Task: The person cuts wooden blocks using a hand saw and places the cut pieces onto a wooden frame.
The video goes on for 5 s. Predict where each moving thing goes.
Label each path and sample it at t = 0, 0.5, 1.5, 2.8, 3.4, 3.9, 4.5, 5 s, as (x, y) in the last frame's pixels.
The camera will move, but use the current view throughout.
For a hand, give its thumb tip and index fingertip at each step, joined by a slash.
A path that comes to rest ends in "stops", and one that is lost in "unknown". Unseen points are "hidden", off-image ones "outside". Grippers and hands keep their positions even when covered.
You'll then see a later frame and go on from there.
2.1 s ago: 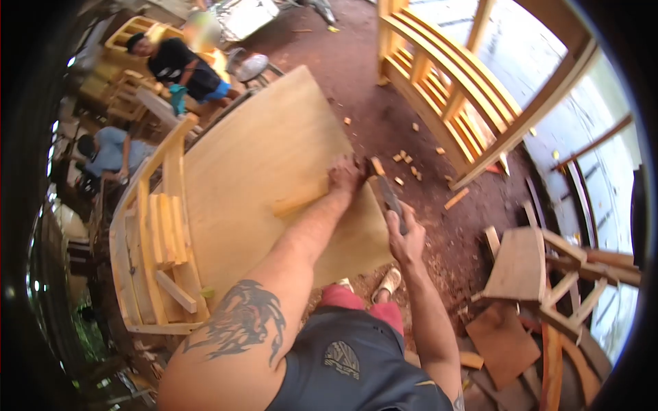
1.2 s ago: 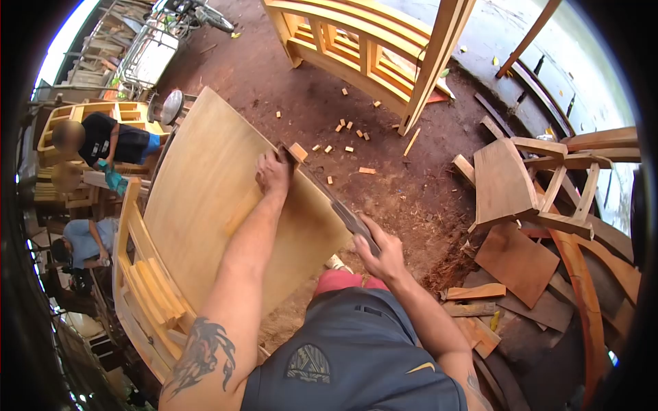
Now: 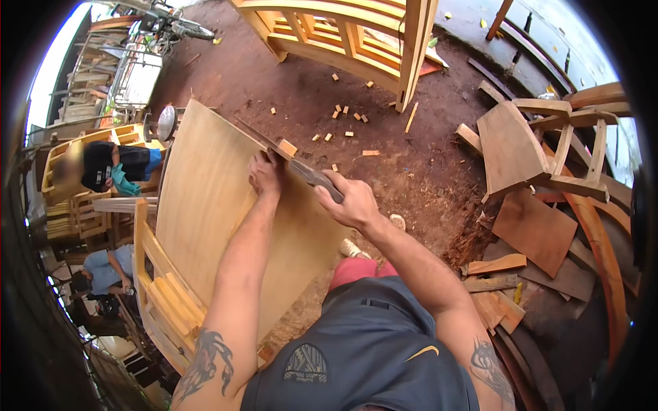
hand saw: (287, 159) (359, 222) (284, 161) (281, 158) (291, 171) (356, 228) (353, 221) (286, 164)
right hand: (319, 193)/(326, 173) (408, 283)/(414, 252) (320, 194)/(328, 177) (311, 189)/(320, 172) (327, 208)/(336, 187) (399, 290)/(407, 259) (395, 280)/(402, 249) (313, 199)/(326, 179)

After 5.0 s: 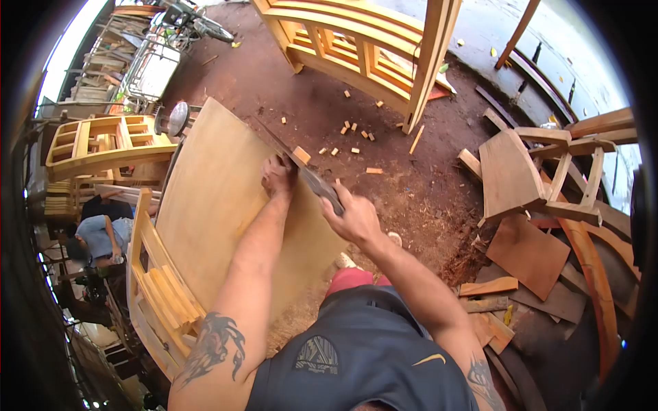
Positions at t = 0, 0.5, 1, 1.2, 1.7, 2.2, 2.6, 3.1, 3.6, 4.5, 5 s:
hand saw: (302, 169) (320, 181) (429, 218) (435, 235) (446, 266) (412, 230) (430, 267) (419, 264) (417, 262) (406, 268) (397, 269)
rectangular wooden block: (269, 193) (268, 196) (269, 194) (267, 197) (246, 174) (184, 221) (184, 271) (177, 293) (172, 269) (211, 268) (221, 256)
left hand: (285, 154)/(281, 162) (287, 155)/(282, 164) (289, 155)/(282, 164) (287, 184)/(271, 178) (258, 199)/(240, 192) (207, 235)/(184, 224) (191, 270)/(159, 263) (181, 285)/(151, 278) (188, 281)/(176, 269) (213, 265)/(211, 262) (228, 267)/(220, 260)
right hand: (325, 203)/(337, 186) (343, 208)/(355, 195) (433, 234)/(444, 233) (447, 282)/(454, 289) (448, 264)/(455, 267) (421, 245)/(432, 240) (437, 280)/(441, 275) (427, 270)/(430, 270) (424, 272)/(428, 271) (414, 276)/(419, 275) (407, 278)/(418, 282)

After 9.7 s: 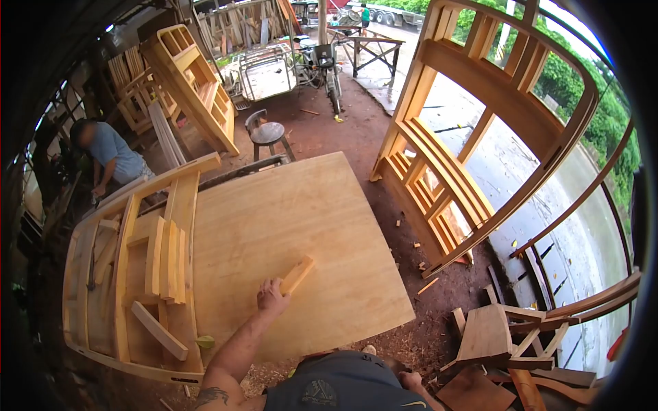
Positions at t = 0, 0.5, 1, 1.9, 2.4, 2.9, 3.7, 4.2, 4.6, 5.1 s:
rectangular wooden block: (288, 284) (288, 284) (288, 284) (287, 284) (287, 284) (287, 284) (287, 284) (286, 284) (287, 285) (230, 280)
left hand: (287, 294)/(281, 282) (288, 295)/(281, 282) (287, 295)/(281, 282) (288, 295)/(281, 282) (288, 294)/(280, 282) (288, 294)/(281, 282) (288, 294)/(280, 283) (289, 295)/(280, 283) (290, 295)/(281, 284) (234, 289)/(223, 280)

